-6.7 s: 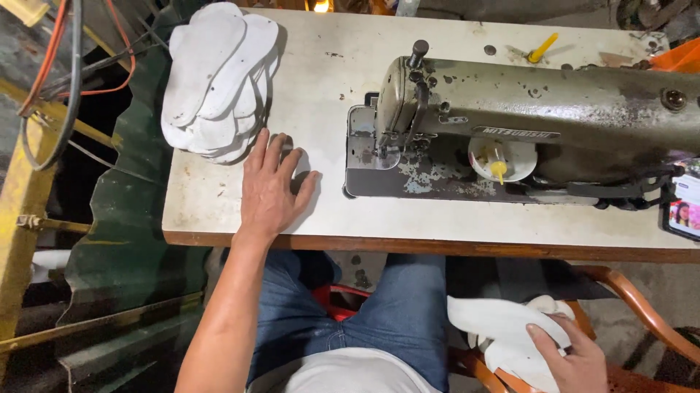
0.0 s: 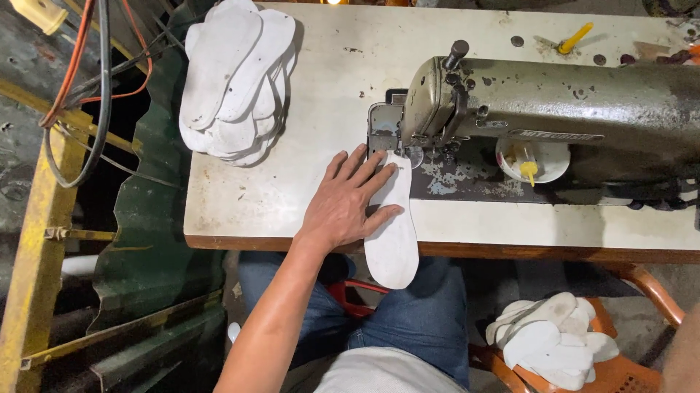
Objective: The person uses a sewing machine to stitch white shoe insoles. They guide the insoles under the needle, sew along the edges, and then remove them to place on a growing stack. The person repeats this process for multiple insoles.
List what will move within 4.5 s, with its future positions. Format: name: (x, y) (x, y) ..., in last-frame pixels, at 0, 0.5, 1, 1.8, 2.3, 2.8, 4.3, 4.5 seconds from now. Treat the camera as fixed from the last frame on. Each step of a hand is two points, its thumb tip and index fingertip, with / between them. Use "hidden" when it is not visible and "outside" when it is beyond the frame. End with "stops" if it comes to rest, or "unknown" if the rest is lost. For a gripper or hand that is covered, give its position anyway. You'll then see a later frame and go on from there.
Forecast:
white shoe insole: (390, 222) (391, 219) (388, 210) (390, 202) (391, 201) (390, 197) (394, 186) (394, 184)
left hand: (400, 209)/(395, 167) (399, 207)/(391, 166) (392, 200)/(386, 161) (391, 194)/(385, 164) (392, 197)/(386, 166) (395, 201)/(387, 166) stops

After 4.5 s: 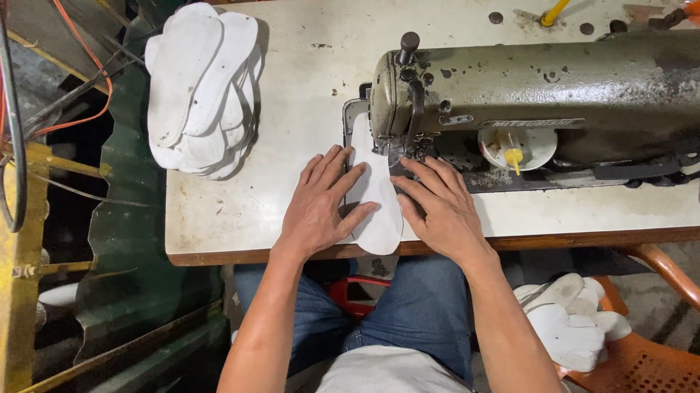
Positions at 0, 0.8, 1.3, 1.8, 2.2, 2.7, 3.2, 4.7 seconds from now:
white shoe insole: (373, 184) (373, 176) (373, 171) (373, 165) (372, 160) (371, 156) (371, 151) (365, 143)

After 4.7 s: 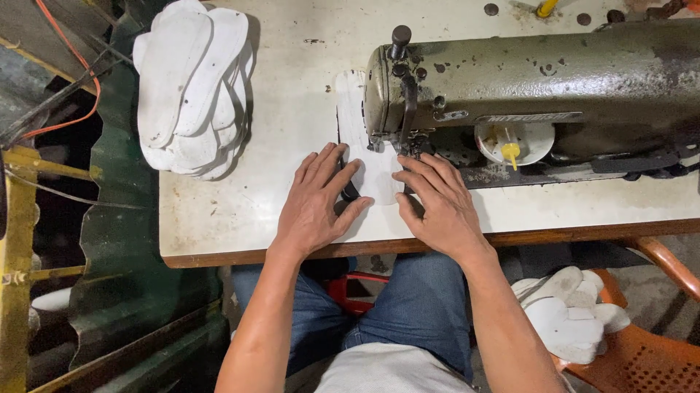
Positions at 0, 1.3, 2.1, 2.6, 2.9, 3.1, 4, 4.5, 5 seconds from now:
white shoe insole: (360, 140) (362, 131) (356, 129) (351, 126) (349, 128) (354, 136) (347, 185) (373, 181) (377, 174)
left hand: (372, 200)/(359, 164) (358, 156)/(356, 131) (354, 158)/(353, 128) (353, 159)/(350, 131) (356, 165)/(348, 136) (357, 174)/(348, 148) (358, 232)/(343, 204) (380, 252)/(375, 226) (378, 234)/(379, 212)

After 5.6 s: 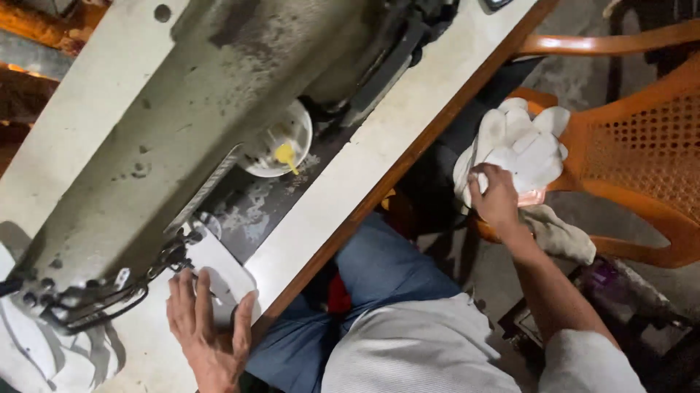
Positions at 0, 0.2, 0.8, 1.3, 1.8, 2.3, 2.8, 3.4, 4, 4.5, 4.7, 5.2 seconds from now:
white shoe insole: (210, 262) (211, 254) (213, 265) (200, 261) (170, 230) (158, 219) (149, 205) (135, 206) (98, 229) (116, 240) outside outside
off-white shoe insole: hidden hidden (496, 171) (469, 178) (423, 207) (285, 331) (251, 324) (232, 316) (210, 305) (205, 292) (200, 288) (192, 280)
left hand: (253, 299)/(201, 274) (253, 296)/(203, 273) (240, 293)/(188, 266) (226, 292)/(170, 266) (181, 275)/(156, 244) (170, 268)/(144, 235) (157, 257)/(132, 225) (142, 256)/(112, 227) (124, 258)/(76, 252) (130, 315)/(96, 298) (29, 379)/outside (70, 346)/(78, 342)
right hand: (471, 177)/(474, 171) (472, 188)/(503, 172) (504, 180)/(504, 180) (488, 186)/(482, 173) (450, 245)/(437, 230) (302, 333)/(288, 325) (277, 310)/(250, 323) (260, 308)/(226, 311) (246, 310)/(215, 295) (244, 301)/(214, 279) stops

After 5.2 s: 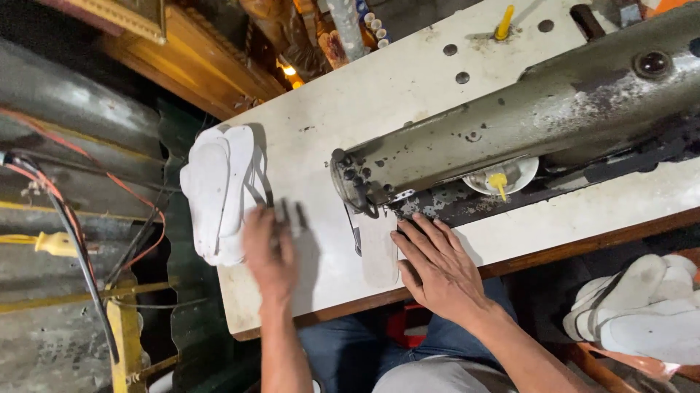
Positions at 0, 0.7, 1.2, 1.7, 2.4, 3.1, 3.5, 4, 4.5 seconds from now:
off-white shoe insole: (376, 227) (370, 218) (366, 212) (365, 202) (357, 181) (349, 175) (333, 177) (326, 206) (334, 236)
left hand: (279, 220)/(284, 221) (354, 212)/(354, 188) (361, 212)/(355, 188) (362, 212)/(356, 189) (352, 197)/(351, 169) (351, 199)/(346, 172) (350, 204)/(340, 178) (352, 228)/(334, 208) (354, 252)/(339, 232)
right hand: (400, 264)/(393, 233) (391, 259)/(388, 232) (387, 256)/(385, 227) (386, 251)/(386, 232) stops

